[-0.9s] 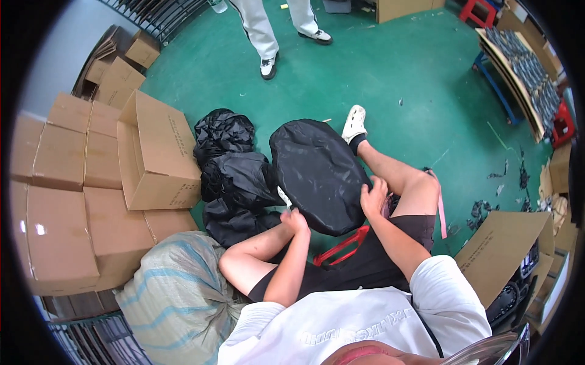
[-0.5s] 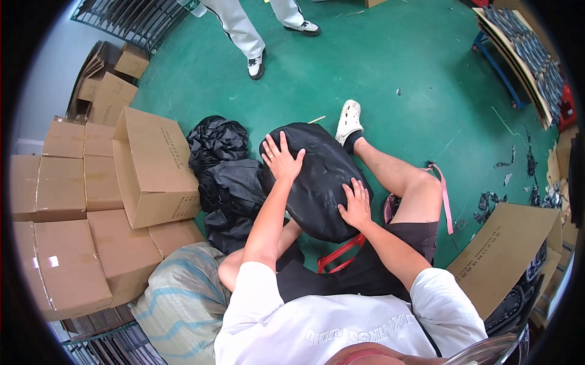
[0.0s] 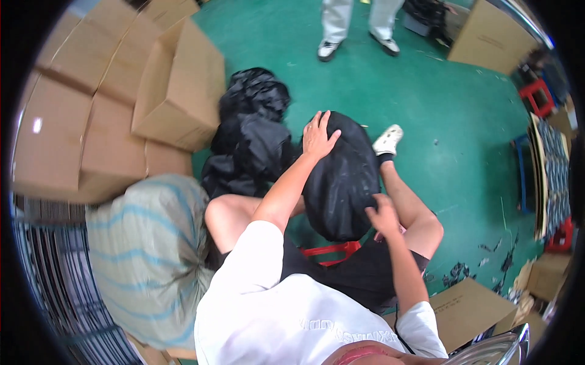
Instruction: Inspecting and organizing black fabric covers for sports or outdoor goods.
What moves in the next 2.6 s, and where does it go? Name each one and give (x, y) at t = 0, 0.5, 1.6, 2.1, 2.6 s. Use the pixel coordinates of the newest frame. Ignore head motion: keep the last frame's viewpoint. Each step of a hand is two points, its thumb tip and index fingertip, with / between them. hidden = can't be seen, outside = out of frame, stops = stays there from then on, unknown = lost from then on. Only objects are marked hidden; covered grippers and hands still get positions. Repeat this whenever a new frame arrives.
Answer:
black fabric cover: (229, 176) (230, 183) (316, 233) (332, 203) (310, 213)
left hand: (335, 134)/(322, 114) (235, 182)/(224, 186) (327, 329)/(312, 318) (298, 176)/(316, 183) (286, 182)/(298, 182)
right hand: (371, 209)/(378, 195) (439, 222)/(446, 218) (370, 196)/(336, 201) (333, 227)/(331, 191) (352, 202)/(341, 182)

